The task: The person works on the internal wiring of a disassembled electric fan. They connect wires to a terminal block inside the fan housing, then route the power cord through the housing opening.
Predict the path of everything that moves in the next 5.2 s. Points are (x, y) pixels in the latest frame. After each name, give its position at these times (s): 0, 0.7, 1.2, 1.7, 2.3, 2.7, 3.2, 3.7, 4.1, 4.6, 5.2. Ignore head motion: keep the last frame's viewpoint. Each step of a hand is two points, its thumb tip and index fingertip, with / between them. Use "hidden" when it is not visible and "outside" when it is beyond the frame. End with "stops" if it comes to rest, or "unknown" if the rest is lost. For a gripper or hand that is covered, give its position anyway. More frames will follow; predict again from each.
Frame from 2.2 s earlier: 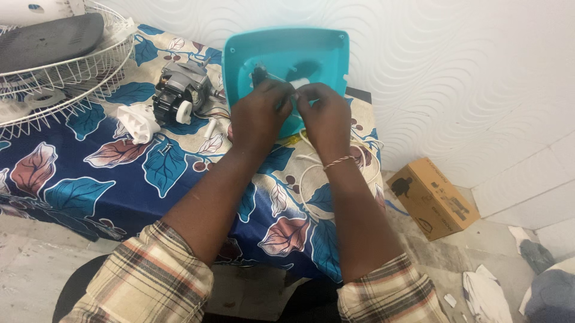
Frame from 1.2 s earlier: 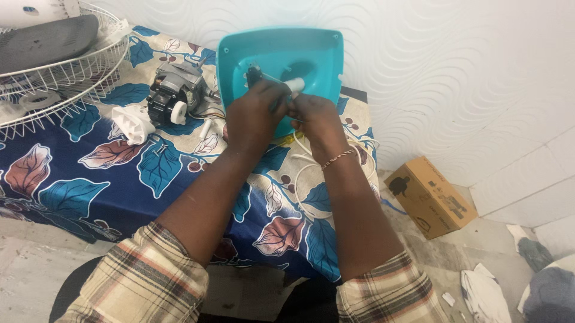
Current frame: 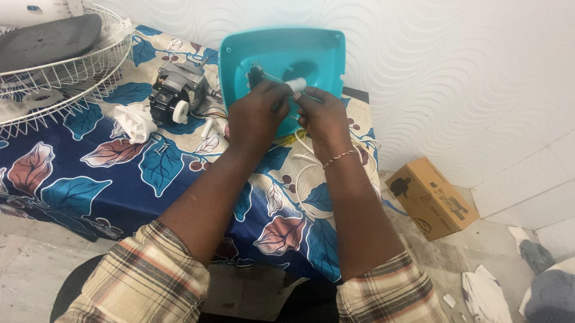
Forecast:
white cylindrical capacitor: (296, 85) (294, 86) (294, 83) (291, 82) (286, 79) (287, 76) (284, 80) (286, 80) (282, 81) (285, 80) (289, 86)
thin pale yellow wire: hidden hidden hidden (329, 121) (329, 122) (323, 78) (355, 68) (325, 104) (328, 97) (308, 110) hidden
left hand: (287, 101)/(290, 90) (287, 106)/(288, 94) (284, 101)/(289, 88) (261, 91)/(273, 65) (260, 83)/(263, 67) (290, 93)/(285, 79) (313, 113)/(309, 110) (286, 86)/(284, 90) (282, 107)/(271, 117) (280, 117)/(272, 122) (276, 118)/(273, 120)
right hand: (295, 96)/(301, 92) (328, 100)/(335, 103) (356, 108)/(357, 114) (331, 131)/(335, 129) (337, 123)/(335, 121) (343, 79)/(345, 86) (376, 77)/(380, 74) (333, 98)/(327, 90) (291, 105)/(288, 90) (293, 104)/(295, 87) (296, 102)/(295, 100)

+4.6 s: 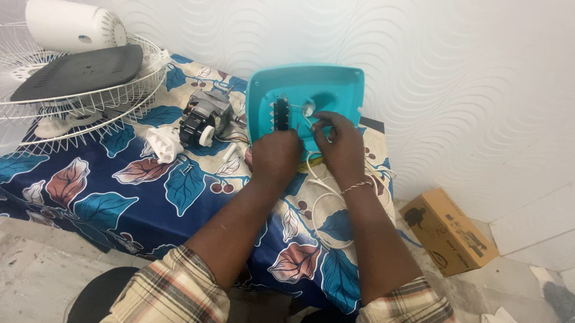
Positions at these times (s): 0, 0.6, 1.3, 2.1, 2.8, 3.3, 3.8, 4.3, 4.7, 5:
white cylindrical capacitor: (308, 109) (312, 113) (308, 131) (303, 152) (293, 153) (300, 164) (306, 173) (299, 174) stops
left hand: (301, 141)/(293, 146) (297, 142)/(294, 144) (314, 130)/(309, 133) (306, 139)/(308, 132) (298, 139)/(296, 131) (308, 141)/(304, 133) (308, 143)/(306, 140) (310, 143)/(309, 138) (313, 146)/(312, 142) (310, 142)/(308, 138)
right hand: (315, 131)/(317, 115) (317, 129)/(316, 126) (321, 129)/(318, 125) (311, 136)/(310, 129) (304, 138)/(304, 131) (313, 135)/(312, 127) (319, 136)/(314, 132) (319, 139)/(315, 140) (317, 139)/(318, 136) (311, 143)/(318, 136)

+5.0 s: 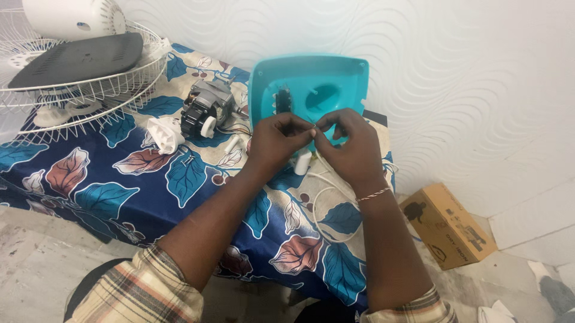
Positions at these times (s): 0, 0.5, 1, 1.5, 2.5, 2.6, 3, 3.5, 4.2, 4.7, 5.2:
thin pale yellow wire: hidden hidden hidden hidden hidden hidden hidden hidden (324, 149) (341, 128) (340, 129)
right hand: (316, 133)/(323, 126) (318, 135)/(326, 133) (320, 134)/(326, 130) (321, 132)/(327, 127) (323, 130)/(322, 124) (321, 132)/(323, 126) (328, 130)/(321, 142) (323, 131)/(319, 139) (337, 125)/(332, 133) (328, 134)/(325, 141) (323, 139)/(321, 145)

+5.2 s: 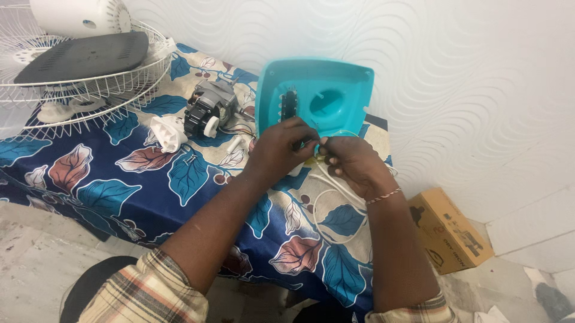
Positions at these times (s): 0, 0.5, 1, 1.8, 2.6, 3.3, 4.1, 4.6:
teal plastic fan base: (314, 104) (314, 104) (314, 104) (314, 104) (314, 104) (314, 104) (314, 104) (297, 103)
thin pale yellow wire: (341, 131) (346, 131) (350, 131) hidden (347, 130) (354, 135) (354, 135) (349, 134)
left hand: (314, 144)/(315, 138) (308, 132)/(310, 129) (306, 135)/(307, 128) (304, 135)/(308, 133) (306, 140)/(306, 133) (303, 130)/(306, 135) (301, 134)/(307, 135) (309, 139)/(309, 134)
right hand: (325, 141)/(322, 146) (316, 132)/(324, 125) (322, 130)/(313, 136) (307, 136)/(318, 128) (320, 135)/(318, 139) (308, 131)/(318, 126) (310, 134)/(318, 129) (317, 132)/(313, 136)

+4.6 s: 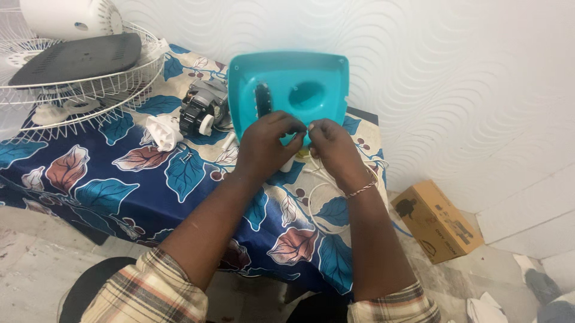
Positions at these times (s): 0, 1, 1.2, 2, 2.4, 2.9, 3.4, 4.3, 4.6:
white cylindrical capacitor: (287, 165) (285, 165) (285, 166) (277, 176) (279, 171) (287, 156) (287, 159) (287, 152) (285, 151)
thin pale yellow wire: (340, 128) (331, 127) (330, 127) hidden hidden (317, 147) (326, 124) (314, 150) (322, 125)
left hand: (302, 135)/(301, 129) (300, 140)/(299, 131) (301, 141)/(300, 132) (290, 133)/(294, 140) (292, 131)/(291, 137) (302, 134)/(300, 131) (305, 137)/(303, 132) (292, 130)/(302, 128) (290, 127)/(296, 129)
right hand: (310, 127)/(306, 132) (311, 129)/(307, 140) (310, 132)/(308, 142) (300, 134)/(301, 129) (307, 127)/(303, 127) (317, 128)/(310, 135) (317, 132)/(308, 140) (314, 132)/(319, 129) (335, 128)/(339, 130)

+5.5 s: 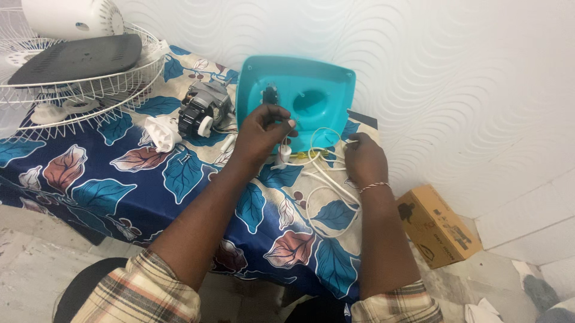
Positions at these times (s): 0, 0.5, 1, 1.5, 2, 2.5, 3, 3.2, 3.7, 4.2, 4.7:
thin pale yellow wire: (323, 128) (327, 128) (323, 133) (319, 144) (332, 123) (336, 96) (308, 126) (300, 134) (307, 143) (309, 150) (310, 151)
left hand: (292, 124)/(288, 116) (293, 124)/(292, 117) (293, 128)/(294, 121) (292, 126)/(294, 120) (294, 129)/(295, 122) (298, 130)/(298, 122) (295, 128)/(297, 121) (296, 126)/(298, 118) (303, 135)/(304, 129) (308, 141)/(309, 133) (305, 134)/(305, 127)
right hand: (350, 144)/(351, 137) (350, 140)/(353, 132) (337, 161)/(320, 153) (326, 147)/(322, 136) (335, 127)/(344, 106) (354, 113)/(355, 116) (318, 144)/(325, 144) (307, 159)/(314, 152) (317, 126)/(316, 111) (313, 127)/(312, 110) (312, 134)/(323, 113)

